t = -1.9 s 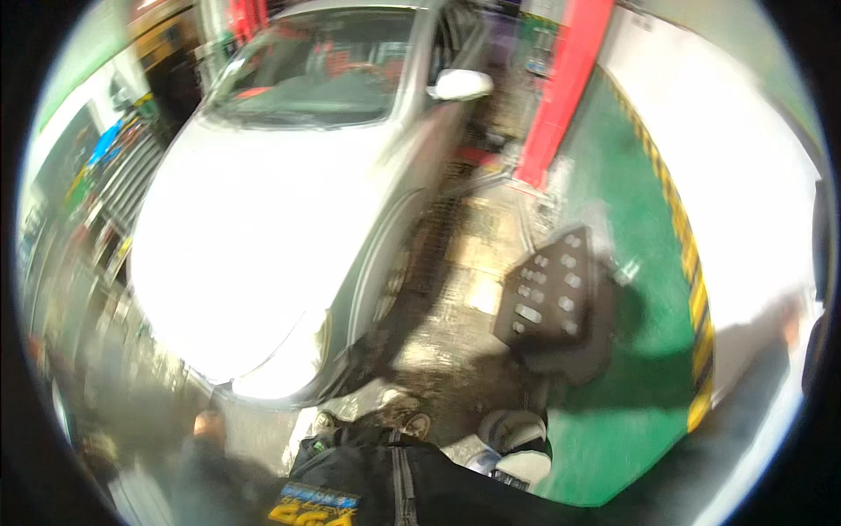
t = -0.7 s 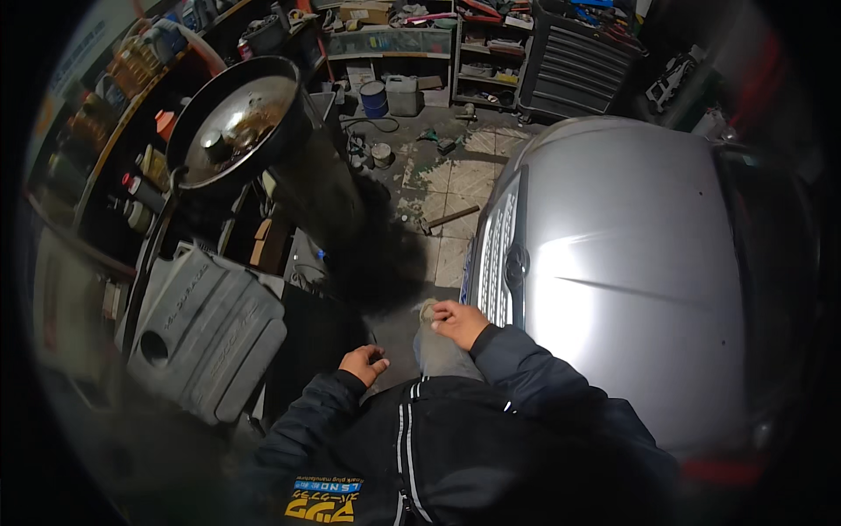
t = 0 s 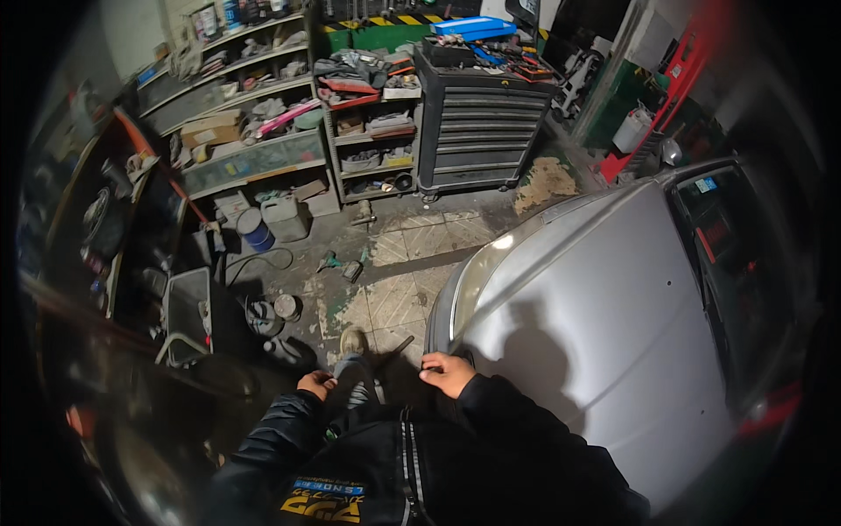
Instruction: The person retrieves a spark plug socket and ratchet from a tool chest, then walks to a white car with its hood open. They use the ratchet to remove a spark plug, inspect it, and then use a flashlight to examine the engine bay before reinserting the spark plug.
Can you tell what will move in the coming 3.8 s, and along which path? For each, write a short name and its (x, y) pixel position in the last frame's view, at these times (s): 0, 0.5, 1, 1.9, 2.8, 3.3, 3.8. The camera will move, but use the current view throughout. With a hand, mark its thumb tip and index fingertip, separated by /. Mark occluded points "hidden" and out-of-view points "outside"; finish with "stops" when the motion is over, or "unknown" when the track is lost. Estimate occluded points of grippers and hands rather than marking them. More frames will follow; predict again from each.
tool chest drawer with socket set: (476, 158) (476, 158) (476, 158) (493, 173) (532, 150) (550, 110) (553, 83)
left hand: (333, 380)/(331, 377) (381, 211)/(378, 209) (470, 124)/(468, 123) (503, 158)/(497, 165) (526, 174)/(512, 178) (514, 195)/(496, 196) (519, 197)/(503, 209)
right hand: (422, 374)/(424, 359) (471, 206)/(477, 206) (538, 126)/(538, 131) (539, 161)/(536, 167) (549, 169)/(546, 183) (574, 189)/(576, 197) (568, 191)/(572, 201)

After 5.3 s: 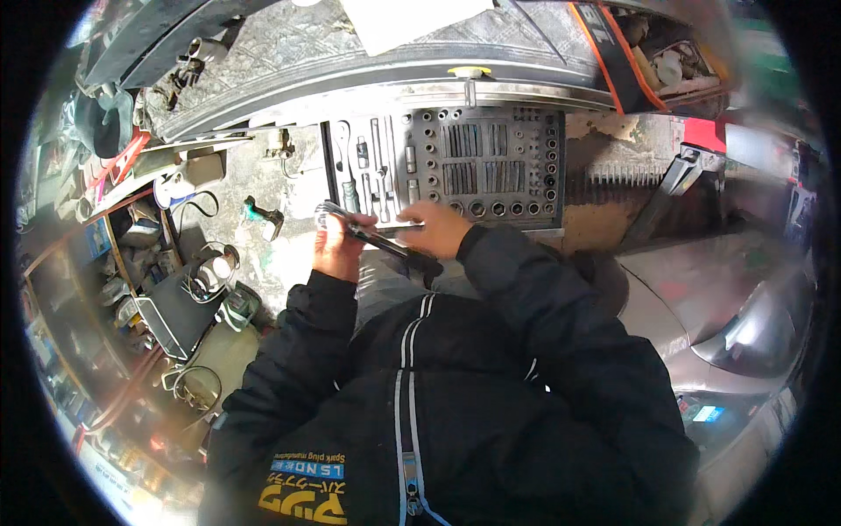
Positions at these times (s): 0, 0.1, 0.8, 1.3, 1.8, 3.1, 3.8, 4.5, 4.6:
chrome ratchet with black grip: (374, 241) (351, 242) (337, 271) (334, 276) (339, 271) (273, 318) (263, 316) (259, 336) (257, 334)
black slotted deep socket: hidden hidden (481, 114) (485, 125) (380, 215) (275, 296) (257, 301) (231, 308) (232, 296)
steel extension bar: hidden hidden hidden hidden hidden (357, 230) (280, 294) (291, 299) (287, 294)
left hand: (330, 218)/(353, 218) (307, 220)/(325, 221) (327, 245)/(333, 244) (342, 256)/(340, 253) (345, 268)/(340, 239) (246, 296)/(282, 275) (248, 321)/(258, 274) (237, 355)/(268, 301) (224, 344)/(262, 298)
right hand: (406, 238)/(406, 213) (438, 190)/(445, 176) (461, 213)/(463, 199) (476, 133)/(490, 126) (384, 229)/(386, 229) (350, 226)/(355, 228) (295, 269)/(289, 281) (279, 318)/(264, 284) (285, 315)/(274, 292)

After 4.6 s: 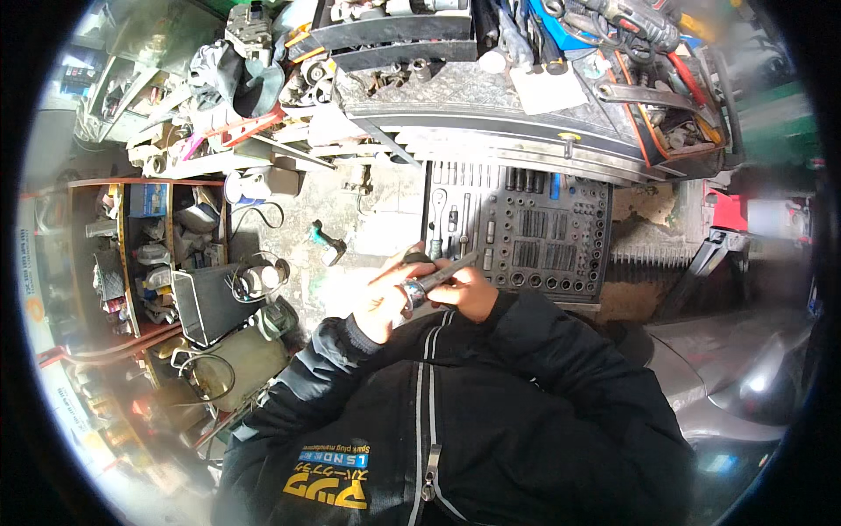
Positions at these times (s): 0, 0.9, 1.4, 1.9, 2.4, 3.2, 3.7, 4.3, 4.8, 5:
tool chest drawer with pliers: hidden (526, 154) (526, 154) (521, 163) (528, 192) (552, 204) (548, 180) hidden hidden hidden
chrome ratchet with black grip: (411, 299) (405, 310) (413, 310) (384, 317) (410, 311) (421, 297) (576, 247) (787, 242) hidden hidden
black slotted deep socket: (415, 252) (501, 228) (501, 247) (473, 247) (501, 257) (517, 257) (647, 242) (789, 250) hidden hidden
steel extension bar: (448, 271) (444, 273) (459, 275) (426, 284) (456, 284) (473, 276) (613, 243) (789, 243) hidden hidden
red-handled screwdriver: hidden hidden hidden hidden (582, 226) (580, 265) (565, 238) (786, 283) (802, 342) (787, 352)
left hand: (396, 290)/(424, 269) (412, 311)/(427, 285) (435, 314)/(445, 291) (397, 313)/(405, 288) (423, 307)/(431, 287) (437, 296)/(447, 277) (604, 251)/(580, 232) (796, 234)/(785, 234) unknown
right hand: (427, 295)/(416, 276) (487, 232)/(494, 217) (511, 230)/(505, 227) (596, 175)/(588, 177) (573, 270)/(581, 285) (592, 274)/(601, 261) (575, 254)/(575, 251) (795, 287)/(793, 281) unknown

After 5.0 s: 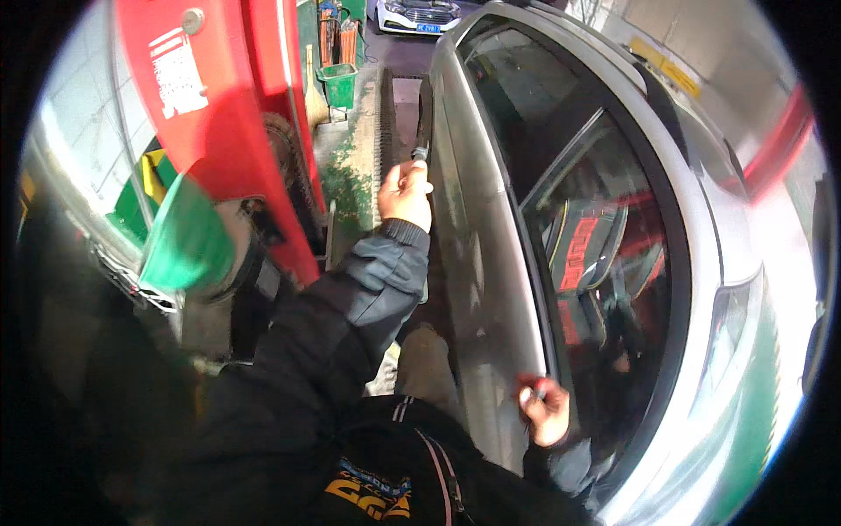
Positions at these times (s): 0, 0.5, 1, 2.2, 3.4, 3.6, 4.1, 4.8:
chrome ratchet with black grip: (418, 197) (412, 150) (372, 90) (400, 18) (428, 6) stops
black slotted deep socket: (423, 134) (386, 82) (370, 62) (398, 11) (427, 3) stops
steel extension bar: (419, 156) (379, 95) (361, 69) (398, 14) (428, 5) stops
red-handled screwdriver: (539, 393) (492, 203) (449, 128) hidden hidden hidden (434, 5) (432, 3)
left hand: (421, 166)/(422, 169) (409, 111)/(412, 118) (350, 68)/(355, 72) (397, 11)/(399, 14) (430, 4)/(430, 3) (432, 1)/outside (432, 2)/(431, 3) (424, 7)/(423, 8)
right hand: (522, 394)/(521, 382) (503, 179)/(484, 191) (447, 111)/(440, 120) (402, 23)/(402, 25) (427, 9)/(427, 9) (431, 4)/(431, 5) stops

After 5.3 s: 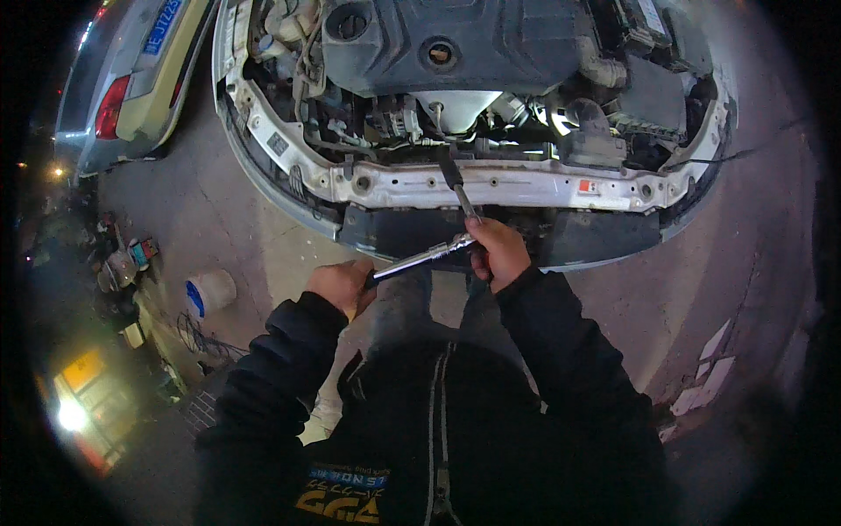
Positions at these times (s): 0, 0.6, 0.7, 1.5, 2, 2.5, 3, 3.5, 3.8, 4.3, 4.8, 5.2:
chrome ratchet with black grip: (414, 262) (367, 164) (369, 160) (373, 151) (430, 118) (374, 141) (409, 122) (397, 123) (396, 118) (387, 125) (371, 153) (378, 141)
black slotted deep socket: (449, 171) (427, 112) (429, 112) (439, 110) (440, 110) (441, 109) (441, 104) (441, 103) (442, 97) (443, 103) (443, 115) (444, 108)
steel extension bar: (465, 204) (428, 142) (430, 140) (435, 137) (439, 127) (437, 137) (440, 130) (440, 131) (440, 125) (440, 126) (440, 139) (442, 129)
red-handled screwdriver: (481, 270) (423, 208) (422, 204) (420, 198) (426, 192) (421, 193) (430, 189) (433, 187) (446, 178) hidden hidden hidden
left hand: (371, 287)/(367, 275) (324, 164)/(328, 148) (324, 160)/(328, 144) (335, 147)/(339, 133) (428, 73)/(425, 69) (340, 137)/(344, 116) (380, 97)/(389, 81) (368, 107)/(372, 89) (366, 111)/(369, 92) (358, 115)/(363, 99) (340, 162)/(339, 144) (350, 139)/(351, 120)
right hand: (471, 221)/(465, 231) (432, 159)/(424, 170) (434, 156)/(425, 165) (431, 149)/(423, 159) (447, 150)/(434, 156) (433, 154)/(429, 154) (442, 154)/(435, 159) (439, 156)/(438, 154) (441, 177)/(452, 160) (411, 164)/(427, 152) (413, 171)/(425, 163) (413, 168)/(429, 158)

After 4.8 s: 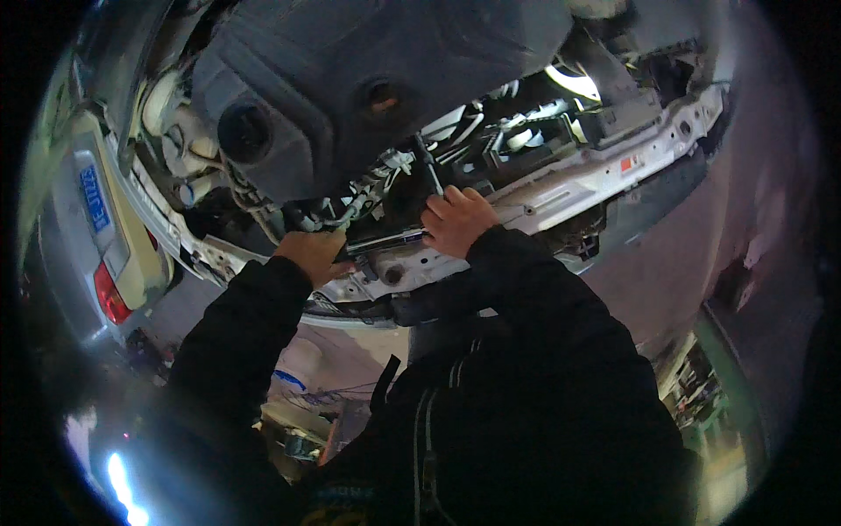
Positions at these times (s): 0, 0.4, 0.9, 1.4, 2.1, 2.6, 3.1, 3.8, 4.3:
chrome ratchet with black grip: (374, 242) (372, 233) (368, 236) (405, 207) (427, 190) (382, 244) (391, 229) (627, 239) (688, 181)
black slotted deep socket: (422, 149) (420, 147) (418, 150) (419, 152) (420, 150) (420, 149) (414, 165) (538, 178) (588, 187)
steel extension bar: (435, 179) (432, 173) (429, 175) (431, 178) (434, 174) (436, 172) (435, 191) (534, 306) (636, 214)
left hand: (350, 269)/(336, 247) (345, 251)/(332, 230) (345, 247)/(328, 233) (380, 200)/(373, 183) (408, 166)/(401, 151) (364, 259)/(343, 241) (366, 235)/(350, 212) (484, 303)/(498, 267) (432, 213)/(417, 202)
right hand: (428, 235)/(436, 221) (427, 231)/(436, 210) (423, 231)/(434, 209) (423, 220)/(438, 202) (431, 214)/(440, 195) (438, 215)/(445, 199) (442, 227)/(455, 214) (576, 315)/(550, 293) (667, 217)/(652, 205)

